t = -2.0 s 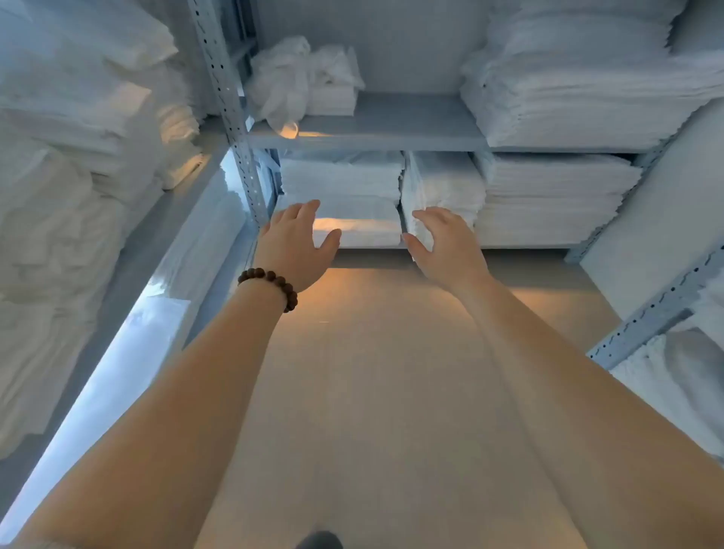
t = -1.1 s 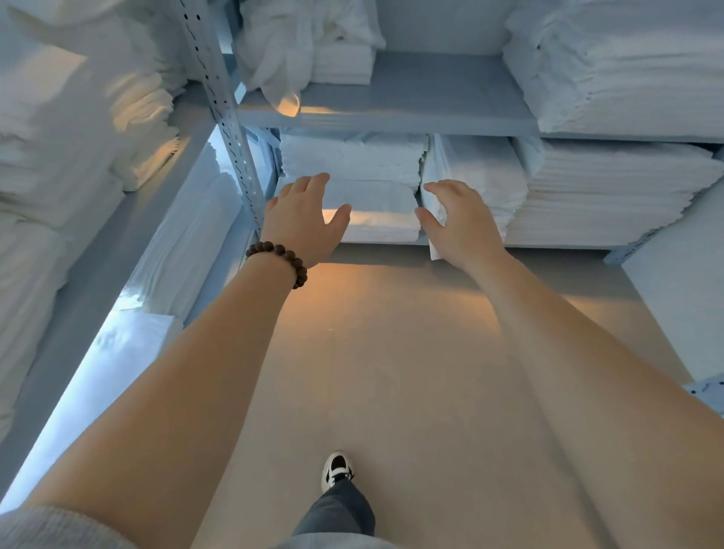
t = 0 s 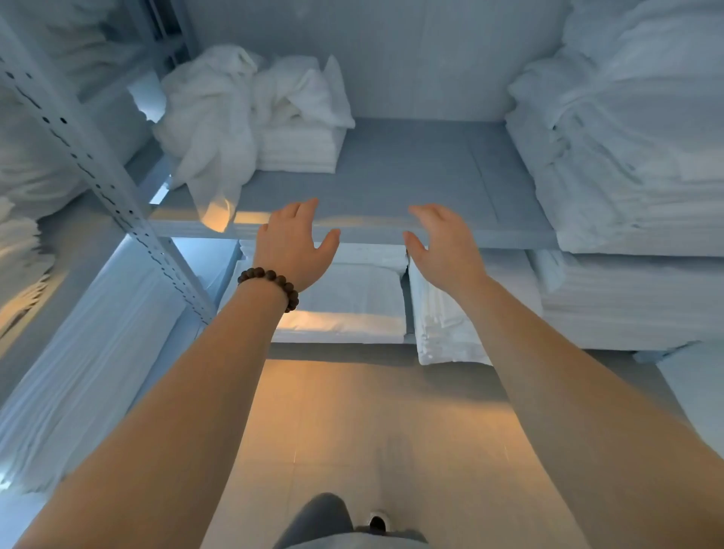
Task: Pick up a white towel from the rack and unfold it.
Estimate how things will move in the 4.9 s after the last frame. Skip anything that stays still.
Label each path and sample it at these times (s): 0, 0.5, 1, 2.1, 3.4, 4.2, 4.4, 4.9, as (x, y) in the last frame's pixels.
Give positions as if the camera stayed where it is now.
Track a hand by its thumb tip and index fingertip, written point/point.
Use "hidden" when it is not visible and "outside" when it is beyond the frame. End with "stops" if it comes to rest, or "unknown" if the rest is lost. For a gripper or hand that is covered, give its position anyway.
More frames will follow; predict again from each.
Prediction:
white towel: (207, 108) (207, 108) (207, 108) (222, 114) (294, 111) (453, 149) (448, 149) (425, 154)
left hand: (335, 226)/(315, 197) (332, 168)/(314, 147) (284, 104)/(271, 88) (238, 68)/(230, 48) (314, 76)/(309, 67) (462, 98)/(457, 96) (475, 98)/(464, 76) (441, 72)/(429, 74)
right hand: (409, 231)/(413, 210) (386, 178)/(390, 158) (338, 109)/(342, 93) (249, 70)/(250, 50) (375, 55)/(364, 47) (523, 74)/(515, 74) (504, 69)/(499, 75) (474, 49)/(478, 61)

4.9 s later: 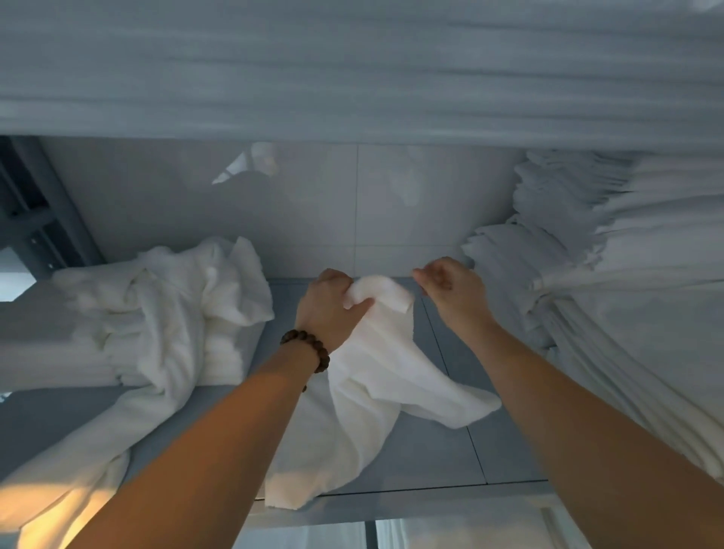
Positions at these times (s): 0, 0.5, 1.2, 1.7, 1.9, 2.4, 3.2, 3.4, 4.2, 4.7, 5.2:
white towel: (362, 385) (364, 389) (382, 400) (383, 371) (382, 388) (383, 374) (364, 369) (361, 369) (336, 367) (339, 333) (317, 354)
left hand: (370, 297)/(354, 294) (381, 303)/(377, 299) (390, 333)/(385, 325) (357, 302)/(347, 304) (386, 291)/(388, 290) (356, 318)/(353, 315) (334, 286)/(335, 272) (363, 286)/(359, 286) (339, 296)/(339, 260) (341, 262)/(333, 234) (270, 259)/(264, 258)
right hand: (414, 270)/(421, 282) (401, 300)/(397, 300) (424, 309)/(421, 309) (475, 270)/(474, 267) (406, 292)/(401, 258) (438, 284)/(446, 284) (391, 283)/(383, 269) (355, 280)/(351, 264) (332, 284)/(326, 283) (319, 243)/(319, 238) (341, 313)/(355, 316)

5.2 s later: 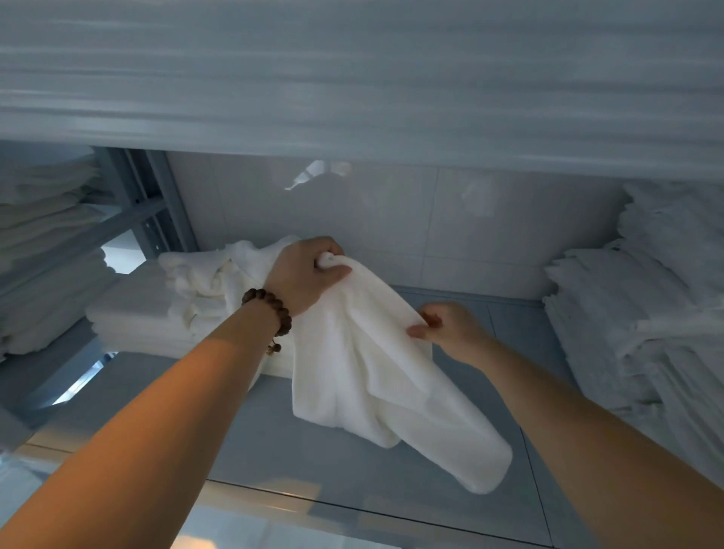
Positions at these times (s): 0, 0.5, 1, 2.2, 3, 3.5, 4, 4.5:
white towel: (385, 374) (378, 400) (378, 386) (374, 423) (280, 471) outside outside outside
left hand: (345, 266)/(340, 265) (385, 310)/(378, 296) (352, 287)/(348, 283) (327, 332)/(364, 301) (207, 290)/(227, 285) (12, 326)/(56, 321) outside outside
right hand: (408, 329)/(423, 335) (365, 296)/(376, 297) (431, 319)/(440, 325) (360, 354)/(355, 323) (302, 399)/(310, 403) (283, 500)/(285, 510) outside (356, 548)/outside

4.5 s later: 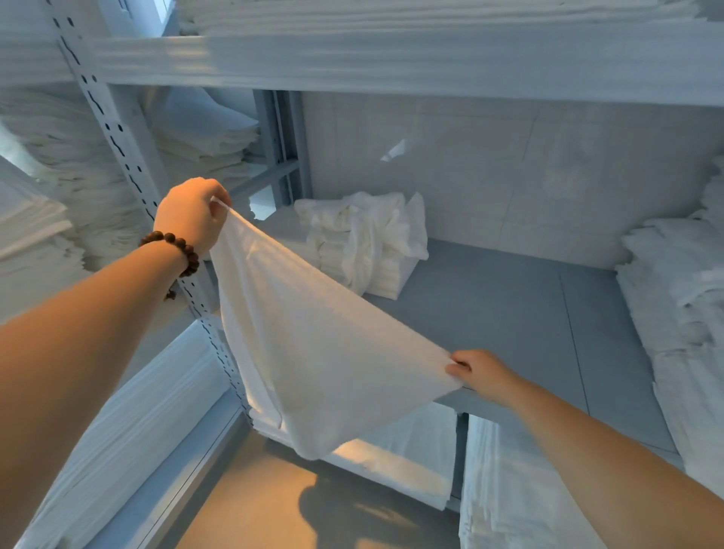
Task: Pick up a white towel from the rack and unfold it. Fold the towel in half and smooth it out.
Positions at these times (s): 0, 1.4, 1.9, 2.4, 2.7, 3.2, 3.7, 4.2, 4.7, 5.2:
white towel: (317, 345) (484, 350) (485, 370) (486, 382) (491, 395) (469, 414) (448, 373) (419, 349) (435, 352) (453, 367)
left hand: (212, 198)/(224, 203) (357, 246)/(365, 244) (373, 271)/(382, 271) (443, 283)/(447, 280) (486, 296)/(493, 297) (505, 314)/(499, 306) (459, 281)/(469, 284) (413, 255)/(423, 259) (380, 268)/(386, 267) (411, 284)/(417, 280)
right hand: (448, 367)/(457, 375) (694, 327)/(695, 330) (689, 354)/(690, 360) (585, 325)/(590, 331) (520, 306)/(524, 313) (522, 294)/(498, 313) (507, 350)/(507, 323) (486, 355)/(496, 353) (520, 300)/(527, 300) (562, 328)/(575, 328)

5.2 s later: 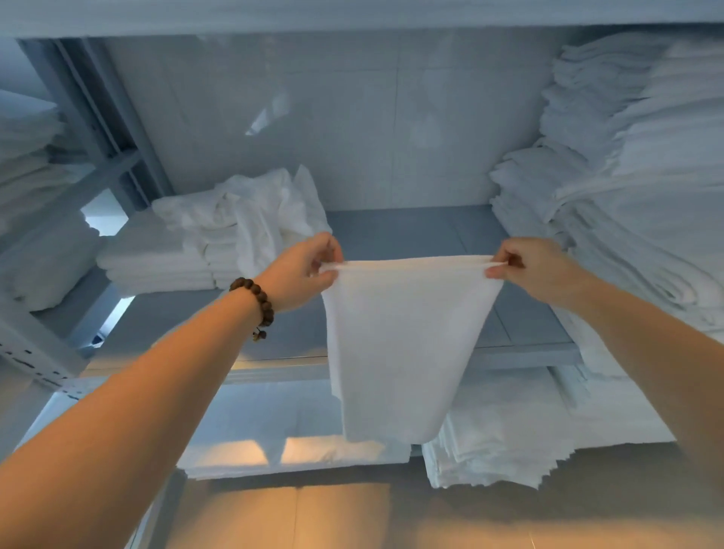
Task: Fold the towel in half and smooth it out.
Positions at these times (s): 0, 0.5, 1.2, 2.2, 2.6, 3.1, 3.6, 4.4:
white towel: (402, 345) (427, 295) (415, 300) (410, 318) (408, 304) (406, 309) (406, 295) (405, 274)
left hand: (333, 272)/(340, 266) (361, 214)/(375, 216) (384, 248)/(368, 224) (400, 279)/(391, 260) (395, 256)/(387, 241) (385, 294)/(383, 275) (391, 330)/(383, 305) (390, 323)/(396, 311)
right hand: (486, 274)/(497, 270) (517, 214)/(501, 215) (448, 233)/(447, 220) (404, 278)/(407, 261) (399, 257)/(402, 242) (409, 287)/(411, 270) (416, 320)/(420, 299) (420, 325)/(420, 304)

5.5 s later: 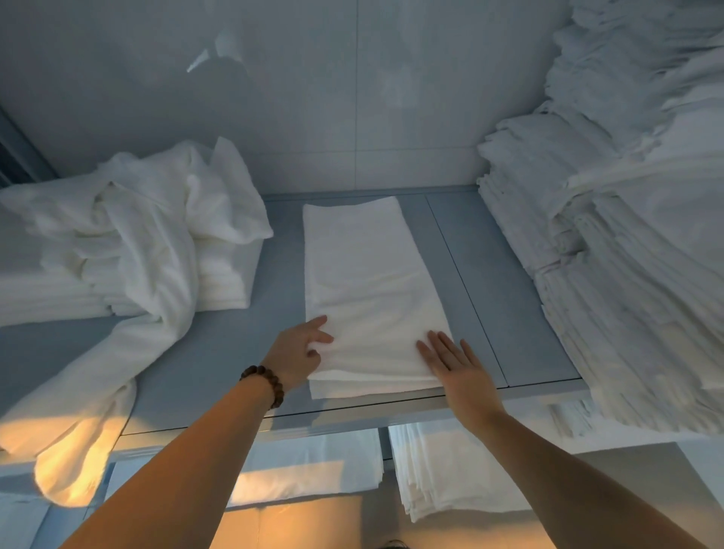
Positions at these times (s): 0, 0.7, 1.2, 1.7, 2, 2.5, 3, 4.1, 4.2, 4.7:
white towel: (371, 294) (369, 300) (369, 316) (369, 321) (369, 312) (370, 307) (373, 308) (371, 323) (368, 320) (365, 298)
left hand: (311, 351)/(332, 338) (335, 304)/(341, 295) (312, 319)/(326, 308) (312, 275)/(322, 263) (309, 268)/(320, 260) (307, 250)/(311, 240) (323, 250)/(309, 234) (355, 332)/(339, 305) (372, 345)/(358, 315) (365, 332)/(355, 303)
right hand: (462, 380)/(423, 338) (380, 322)/(381, 290) (383, 355)/(385, 317) (365, 300)/(370, 270) (365, 294)/(369, 268) (360, 270)/(364, 248) (374, 242)/(376, 226) (406, 329)/(406, 301) (390, 342)/(390, 312) (378, 328)/(381, 299)

